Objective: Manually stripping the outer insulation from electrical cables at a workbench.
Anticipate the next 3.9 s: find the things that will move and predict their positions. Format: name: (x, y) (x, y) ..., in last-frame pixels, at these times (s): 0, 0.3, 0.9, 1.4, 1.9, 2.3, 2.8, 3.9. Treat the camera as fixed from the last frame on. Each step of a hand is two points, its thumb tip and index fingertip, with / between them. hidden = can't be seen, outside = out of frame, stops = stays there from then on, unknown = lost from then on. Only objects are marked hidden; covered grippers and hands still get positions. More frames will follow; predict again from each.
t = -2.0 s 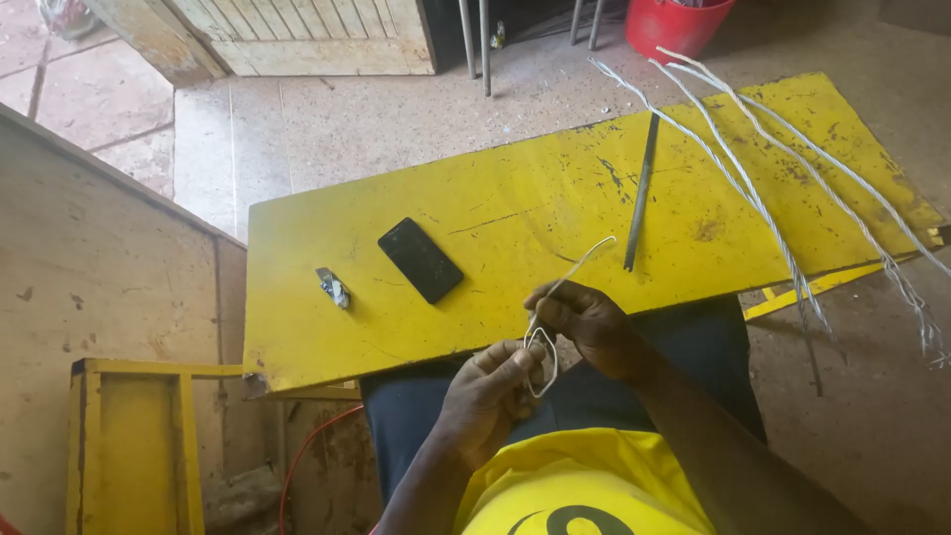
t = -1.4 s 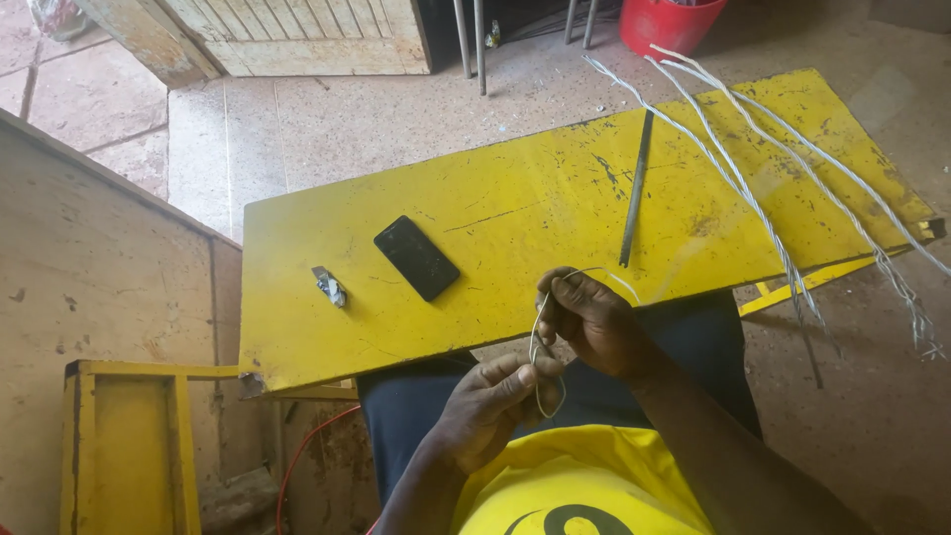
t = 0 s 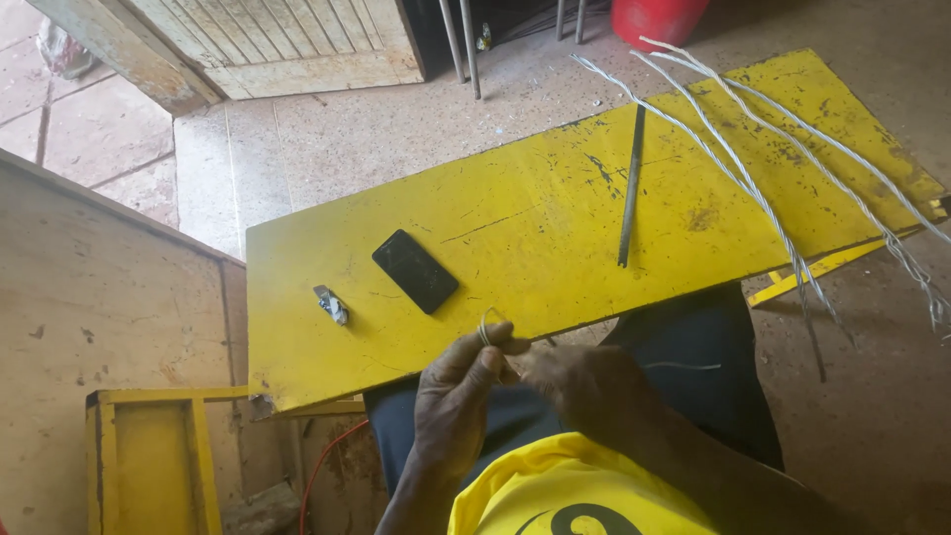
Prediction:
thin white wire: (495, 342) (475, 353) (474, 364) (480, 370) (512, 359) (508, 343) (475, 337) (529, 370)
left hand: (494, 357)/(508, 328) (452, 330)/(461, 301) (450, 331)/(459, 304) (481, 344)/(483, 319) (510, 360)/(540, 366) (504, 379)/(534, 365) (469, 345)/(485, 327) (524, 395)/(520, 424)
right hand: (533, 374)/(520, 367) (519, 417)/(530, 418) (514, 429)/(519, 422) (522, 430)/(528, 421) (521, 346)/(527, 323) (519, 310)/(526, 307) (519, 381)/(530, 388) (540, 370)/(561, 359)

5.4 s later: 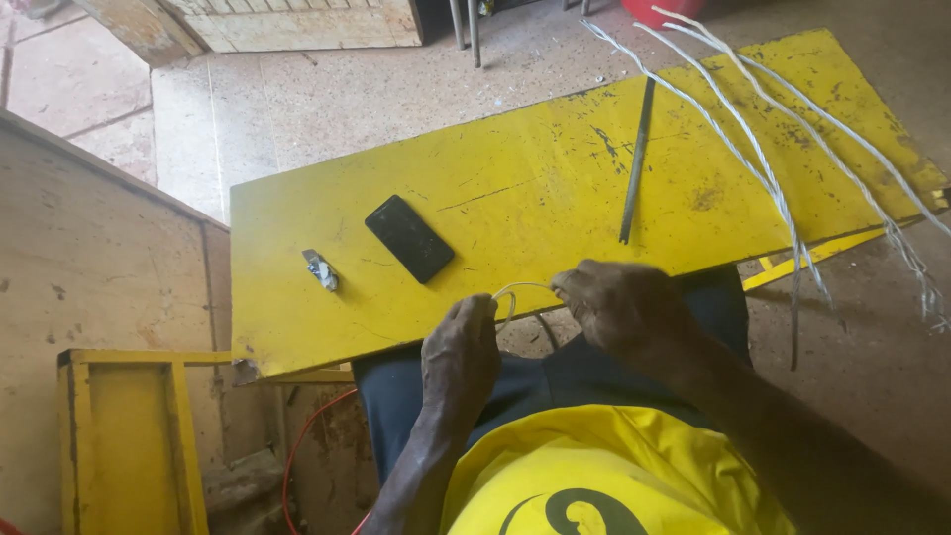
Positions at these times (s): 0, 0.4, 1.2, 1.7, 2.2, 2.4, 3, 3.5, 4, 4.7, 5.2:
thin white wire: (510, 293) (499, 301) (501, 300) (510, 306) (527, 306) (528, 301) (525, 305) (544, 293) (533, 307) (534, 314) (534, 340)
left hand: (488, 308)/(496, 309) (472, 311)/(484, 309) (478, 308)/(479, 299) (482, 308)/(494, 303) (519, 317)/(532, 296) (499, 329)/(523, 287) (524, 356)/(502, 285) (523, 345)/(531, 325) (499, 305)/(478, 292) (475, 310)/(500, 298) (499, 318)/(516, 322)
right hand: (556, 298)/(569, 302) (548, 306)/(532, 306) (556, 344)/(528, 351) (513, 345)/(514, 328) (517, 325)/(516, 332) (530, 314)/(530, 327) (546, 290)/(535, 323) (575, 270)/(550, 304) (566, 290)/(542, 321) (563, 283)/(533, 322) (552, 301)/(543, 354)

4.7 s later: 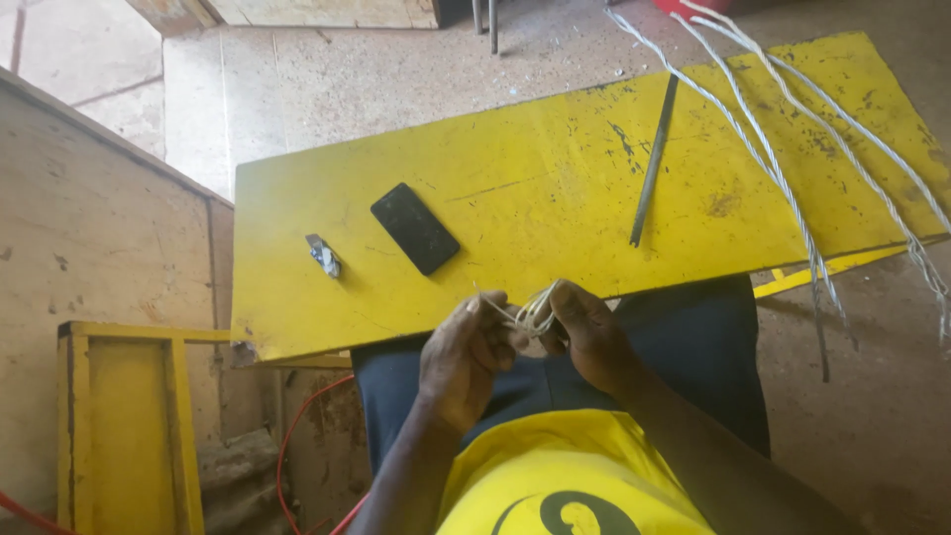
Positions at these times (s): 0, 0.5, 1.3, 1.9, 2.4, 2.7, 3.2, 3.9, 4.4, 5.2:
thin white wire: (533, 314) (532, 340) (534, 329) (545, 310) (530, 315) (527, 315) (530, 302) (520, 311) (546, 277) (542, 324)
left hand: (474, 306)/(500, 295) (498, 315)/(515, 320) (524, 329)/(535, 312) (500, 315)/(524, 310) (537, 328)/(537, 315) (530, 333)/(528, 316) (506, 310)/(510, 331) (532, 344)/(533, 371) (513, 333)/(524, 370) (562, 358)/(543, 391)
right hand: (565, 284)/(533, 322) (553, 302)/(540, 355) (550, 289)/(541, 342) (565, 277)/(551, 321) (549, 299)/(542, 331) (545, 290)/(543, 330) (542, 295)/(550, 309) (525, 297)/(539, 322) (567, 261)/(562, 277) (563, 287)/(554, 334)

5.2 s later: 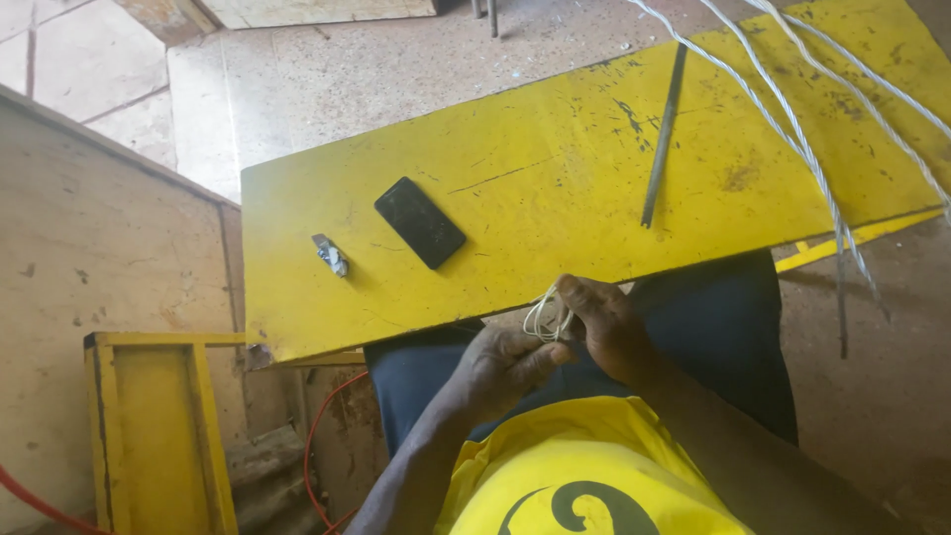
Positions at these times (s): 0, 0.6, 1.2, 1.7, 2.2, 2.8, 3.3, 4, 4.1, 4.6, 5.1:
thin white wire: (547, 315) (534, 293) (536, 301) (528, 307) (527, 303) (528, 310) (539, 321) (560, 310) (551, 307) (538, 307) (525, 298)
left hand: (568, 350)/(551, 383) (509, 304)/(531, 301) (537, 314)/(538, 307) (543, 334)/(537, 320) (496, 286)/(548, 322) (529, 323)/(540, 330) (545, 366)/(550, 335) (552, 360)/(555, 308) (551, 353)/(554, 325) (552, 320)/(525, 319) (529, 303)/(529, 299)
right hand: (567, 276)/(561, 324) (567, 282)/(555, 303) (550, 270)/(548, 313) (544, 274)/(538, 318) (538, 298)/(549, 312) (532, 299)/(549, 317) (547, 282)/(547, 322) (555, 275)/(558, 323) (551, 280)/(554, 322) (558, 274)/(559, 314) (545, 288)/(557, 310)

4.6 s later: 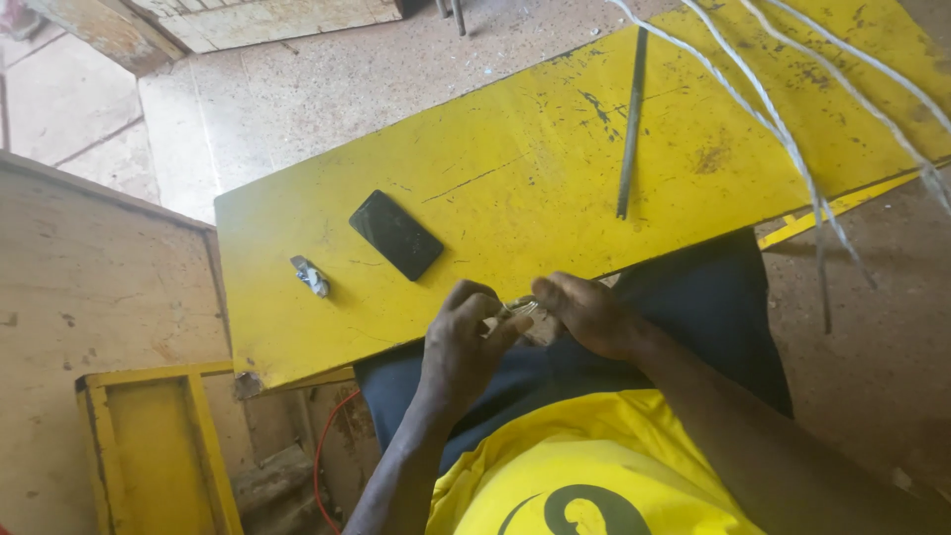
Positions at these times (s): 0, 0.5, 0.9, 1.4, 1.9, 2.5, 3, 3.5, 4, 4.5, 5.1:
thin white wire: (517, 308) (502, 300) (495, 308) (512, 306) (529, 321) (514, 295) (520, 293) (518, 292) (515, 297) (510, 313) (513, 305)
left hand: (531, 320)/(505, 321) (506, 305)/(508, 300) (494, 316)/(494, 306) (481, 306)/(511, 305) (513, 321)/(523, 335) (527, 328)/(524, 303) (534, 317)/(519, 326) (516, 314)/(512, 304) (520, 316)/(516, 298) (518, 345)/(527, 330) (520, 322)/(510, 325)
right hand: (533, 273)/(541, 312) (521, 288)/(536, 309) (510, 311)/(528, 331) (526, 284)/(528, 335) (526, 288)/(549, 341) (533, 271)/(543, 318) (540, 269)/(544, 308) (536, 264)/(548, 302) (528, 279)/(548, 309) (516, 291)/(539, 317) (519, 280)/(543, 324)

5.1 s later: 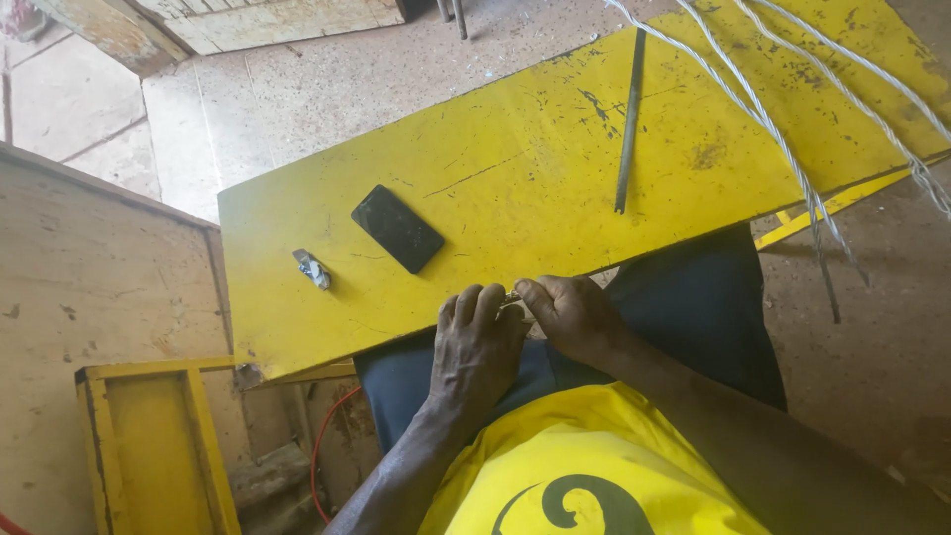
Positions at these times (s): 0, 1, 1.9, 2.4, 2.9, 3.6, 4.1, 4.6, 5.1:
thin white wire: (514, 302) (517, 313) (369, 291) (362, 283) (354, 290) stops
long twisted white cable: (767, 126) (767, 126) (767, 126) (767, 126) (768, 121) (743, 113) (717, 138) outside (850, 61)
left hand: (521, 319)/(511, 322) (513, 319)/(511, 315) (351, 281)/(352, 273) (374, 307)/(371, 290) (416, 313)/(419, 301) (423, 314)/(429, 299) (423, 313)/(435, 302) (431, 308)/(447, 297) (511, 296)/(534, 285)
right hand: (520, 277)/(543, 320) (520, 291)/(529, 310) (521, 292)/(525, 304) (729, 139)/(734, 135) (775, 145)/(784, 141) (715, 149)/(745, 110) (738, 143)/(727, 150) outside/(888, 111) (881, 62)/(810, 118)

